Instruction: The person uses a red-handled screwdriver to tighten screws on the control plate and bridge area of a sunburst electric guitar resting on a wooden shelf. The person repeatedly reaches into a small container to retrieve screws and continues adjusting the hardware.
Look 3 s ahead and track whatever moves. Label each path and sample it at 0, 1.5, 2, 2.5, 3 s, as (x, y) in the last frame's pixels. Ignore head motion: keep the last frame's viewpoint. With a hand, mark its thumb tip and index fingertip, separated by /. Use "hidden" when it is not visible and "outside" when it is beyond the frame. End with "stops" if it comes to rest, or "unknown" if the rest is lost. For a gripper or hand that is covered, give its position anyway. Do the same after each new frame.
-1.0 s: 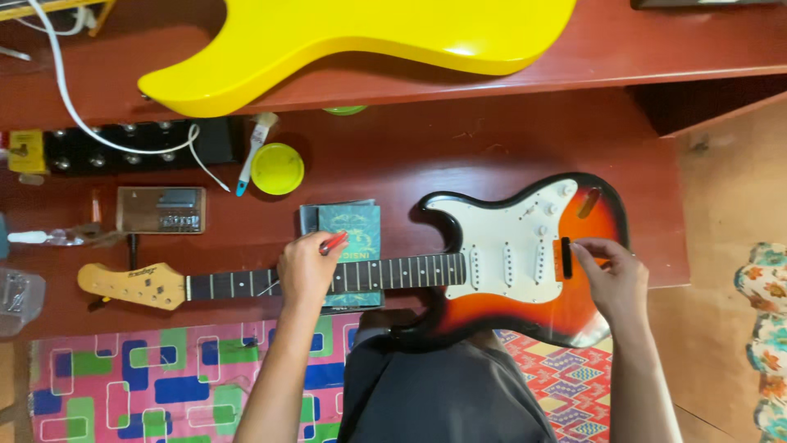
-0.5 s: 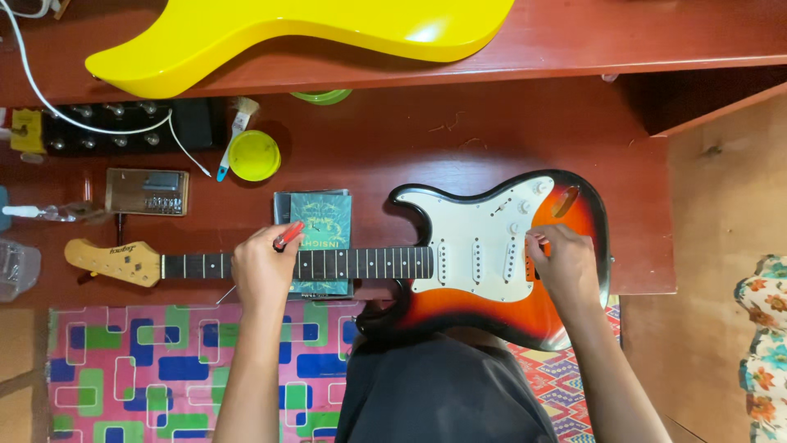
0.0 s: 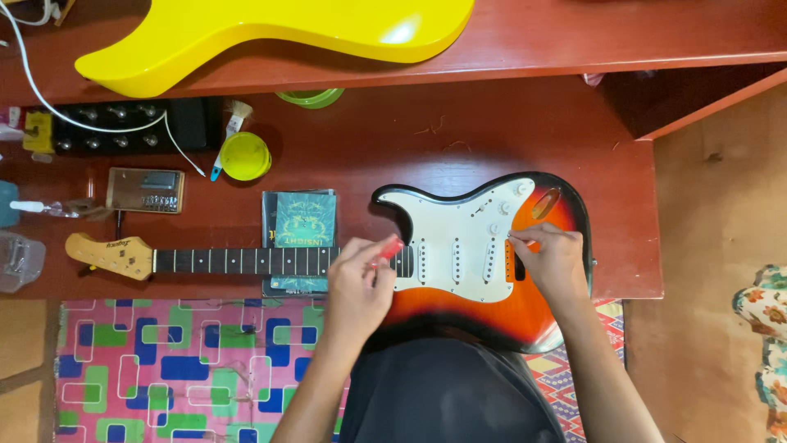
red-handled screwdriver: (384, 252) (581, 236) stops
left hand: (386, 264)/(399, 242) (507, 242)/(507, 237) stops
right hand: (512, 243)/(509, 239) (596, 233)/(582, 230) (592, 231)/(579, 227) stops

